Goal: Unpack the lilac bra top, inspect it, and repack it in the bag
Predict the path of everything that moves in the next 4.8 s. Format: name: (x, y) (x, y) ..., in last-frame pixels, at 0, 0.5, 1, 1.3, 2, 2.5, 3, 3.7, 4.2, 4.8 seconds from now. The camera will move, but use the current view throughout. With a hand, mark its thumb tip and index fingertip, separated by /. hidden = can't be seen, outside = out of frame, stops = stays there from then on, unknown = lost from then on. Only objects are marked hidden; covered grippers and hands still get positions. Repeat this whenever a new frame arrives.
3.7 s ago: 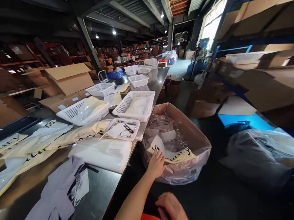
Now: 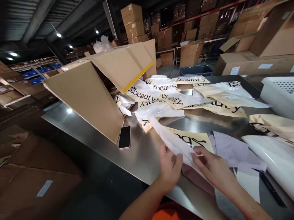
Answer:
cream and white plastic bag printed "beauty": (186, 145) (185, 144) (183, 143) (176, 144) (165, 143) (163, 144) (155, 142) (154, 144) (161, 145) (186, 152)
lilac bra top: (227, 156) (227, 156) (227, 156) (227, 156) (227, 156) (227, 156) (209, 160) (199, 152) (227, 179) hidden
left hand: (179, 154)/(180, 155) (155, 134)/(147, 133) (174, 158)/(169, 146) (173, 161)/(177, 157) (166, 158)/(173, 155) (150, 143)/(159, 130) (162, 147)/(164, 137) (165, 158)/(167, 140) (179, 166)/(180, 145) (180, 178)/(205, 166)

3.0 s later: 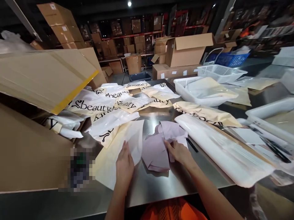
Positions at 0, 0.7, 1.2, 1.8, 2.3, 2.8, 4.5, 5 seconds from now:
cream and white plastic bag printed "beauty": (119, 153) (118, 157) (127, 154) (153, 147) (154, 147) (161, 145) (157, 143) (162, 145)
lilac bra top: (162, 145) (154, 143) (170, 156) hidden hidden (175, 153) (154, 148) (165, 143)
left hand: (127, 154)/(127, 143) (132, 163)/(130, 144) (145, 164)/(141, 143) (147, 175)/(160, 152) (152, 177)/(165, 157) (152, 168)/(160, 141) (142, 161)/(153, 136) (146, 164)/(159, 139)
right hand: (165, 141)/(171, 147) (154, 135)/(154, 132) (168, 155)/(162, 148) unknown

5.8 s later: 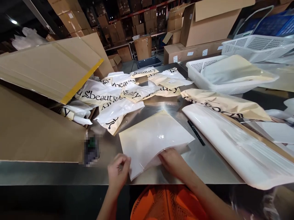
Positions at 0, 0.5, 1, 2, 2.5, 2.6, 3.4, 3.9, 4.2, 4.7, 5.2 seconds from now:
cream and white plastic bag printed "beauty": (154, 141) (153, 143) (154, 150) (160, 130) stops
left hand: (129, 157)/(128, 166) (138, 177)/(138, 189) (134, 181)/(133, 192) (88, 156)/(86, 162) (82, 153)/(80, 158) (89, 151)/(83, 156) (92, 152)/(83, 156) (83, 154)/(85, 159) (83, 154)/(85, 159) (85, 153)/(85, 159) (89, 153)/(86, 158)
right hand: (162, 157)/(157, 155) (144, 160)/(149, 175) (184, 118)/(183, 119) (128, 151)/(123, 150) (130, 151)/(126, 150) stops

